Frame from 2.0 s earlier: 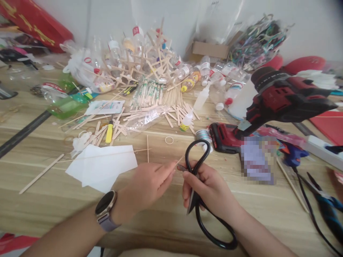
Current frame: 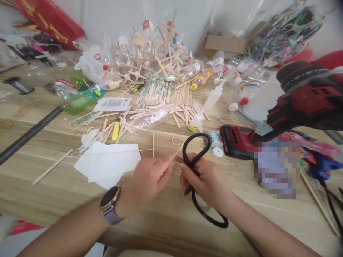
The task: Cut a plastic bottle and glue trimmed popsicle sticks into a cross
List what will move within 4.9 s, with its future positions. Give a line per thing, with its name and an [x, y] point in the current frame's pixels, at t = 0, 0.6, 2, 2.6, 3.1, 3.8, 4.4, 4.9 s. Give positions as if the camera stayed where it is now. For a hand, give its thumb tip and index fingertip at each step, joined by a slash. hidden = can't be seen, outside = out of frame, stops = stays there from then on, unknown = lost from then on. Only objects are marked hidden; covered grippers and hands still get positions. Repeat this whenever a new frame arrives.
black-handled scissors: [193, 173] [194, 173] [194, 173] [196, 188] [193, 172] [196, 189] [195, 183] [188, 168]
left hand: [172, 164]/[177, 157] [173, 165]/[178, 160] [174, 167]/[179, 160] [174, 167]/[179, 160] [174, 167]/[178, 163] [173, 168]/[179, 159] [174, 168]/[178, 162] [174, 168]/[178, 165]

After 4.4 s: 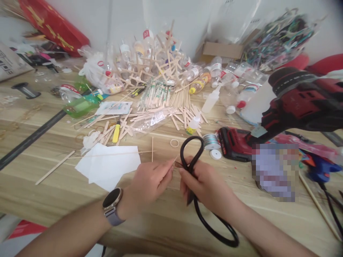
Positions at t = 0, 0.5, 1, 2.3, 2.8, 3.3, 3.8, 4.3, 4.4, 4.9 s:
black-handled scissors: [192, 184] [185, 170] [185, 169] [191, 181] [192, 181] [176, 174] [185, 169] [194, 192] [192, 182] [192, 180]
left hand: [171, 169]/[176, 163] [172, 169]/[176, 166] [172, 169]/[174, 170] [172, 169]/[175, 165] [172, 169]/[175, 167] [171, 169]/[173, 172] [172, 169]/[175, 168] [172, 169]/[177, 164] [172, 170]/[177, 166] [172, 169]/[177, 161]

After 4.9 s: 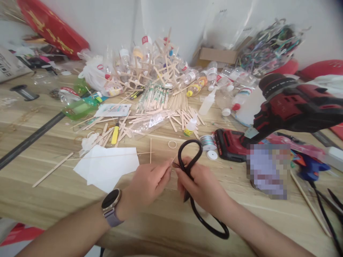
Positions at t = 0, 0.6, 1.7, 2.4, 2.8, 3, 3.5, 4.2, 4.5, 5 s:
black-handled scissors: [189, 180] [190, 187] [175, 175] [189, 188] [191, 193] [184, 170] [178, 171] [191, 193] [187, 177] [193, 193]
left hand: [169, 169]/[174, 162] [169, 170]/[175, 162] [169, 171]/[174, 167] [169, 170]/[174, 163] [169, 170]/[175, 163] [168, 168]/[168, 173] [170, 171]/[167, 178] [171, 171]/[169, 176] [171, 171]/[168, 178] [172, 171]/[170, 176]
right hand: [176, 168]/[175, 173] [176, 169]/[171, 172] [180, 175]/[172, 169] [176, 168]/[171, 172] [175, 168]/[170, 174] [178, 172]/[173, 168] [179, 172]/[172, 168] [175, 168]/[171, 175] [176, 171]/[172, 172] [176, 168]/[172, 175]

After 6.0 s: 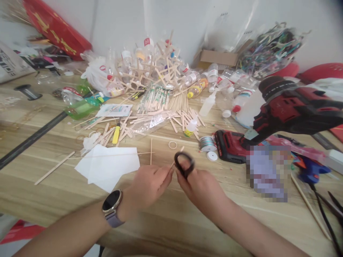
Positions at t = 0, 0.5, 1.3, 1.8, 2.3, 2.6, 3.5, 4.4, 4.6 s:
black-handled scissors: [185, 172] [176, 176] [191, 179] [192, 179] [188, 172] [192, 192] [186, 177] [183, 181] [194, 194]
wooden popsicle stick: [175, 163] [175, 160] [169, 153] [173, 160] stops
left hand: [172, 171]/[169, 179] [171, 172]/[168, 180] [167, 161]/[172, 160] [171, 165]/[169, 172] [170, 169]/[169, 174] [169, 172]/[171, 174] [170, 171]/[172, 175] [170, 173]/[172, 178] [170, 173]/[171, 179]
right hand: [179, 171]/[173, 171] [180, 173]/[173, 169] [179, 169]/[175, 167] [179, 170]/[178, 173] [179, 168]/[179, 166] [176, 169]/[176, 178] [178, 171]/[173, 171] [179, 171]/[173, 170] [175, 168]/[176, 178]

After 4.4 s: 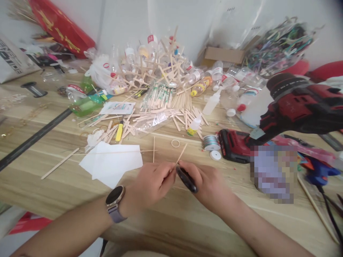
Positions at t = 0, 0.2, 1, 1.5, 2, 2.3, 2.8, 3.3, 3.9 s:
black-handled scissors: [187, 179] [198, 192] [194, 175] [196, 176] [194, 179] stops
wooden popsicle stick: [179, 160] [178, 161] [179, 163] [175, 154] [176, 161] stops
left hand: [174, 171]/[176, 176] [174, 171]/[175, 177] [179, 162]/[178, 171] [175, 160]/[171, 168] [174, 166]/[170, 174] [174, 166]/[171, 174] [174, 167]/[171, 174] [174, 168]/[172, 176] [171, 171]/[170, 178]
right hand: [183, 170]/[176, 169] [179, 167]/[179, 177] [182, 167]/[186, 177] [182, 169]/[181, 174] [181, 170]/[182, 178] [180, 170]/[183, 179] [180, 170]/[179, 173] [180, 170]/[178, 173] [180, 170]/[178, 176]

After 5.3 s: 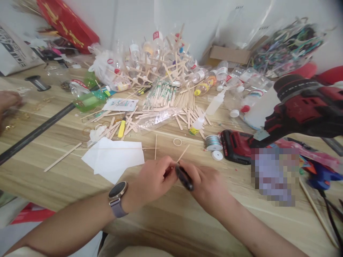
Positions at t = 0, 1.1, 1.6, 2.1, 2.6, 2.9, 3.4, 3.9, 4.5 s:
black-handled scissors: [185, 178] [184, 180] [183, 178] [194, 169] [195, 174] [182, 181] [190, 169] [198, 173] [208, 189]
wooden popsicle stick: [180, 159] [178, 155] [179, 156] [179, 159] [179, 159] [179, 157] [180, 157] [182, 156] [192, 160]
left hand: [174, 169]/[173, 174] [177, 164]/[174, 166] [180, 168]/[176, 168] [174, 166]/[176, 168] [175, 166]/[177, 169] [179, 172]/[179, 169] [175, 172]/[180, 167] [178, 171]/[182, 161] [176, 171]/[188, 161]
right hand: [183, 169]/[178, 168] [192, 165]/[183, 162] [192, 166]/[183, 163] [183, 165]/[183, 173] [181, 165]/[182, 174] [191, 167]/[181, 164] [189, 163]/[182, 166] [181, 161]/[187, 172] [188, 165]/[200, 183]

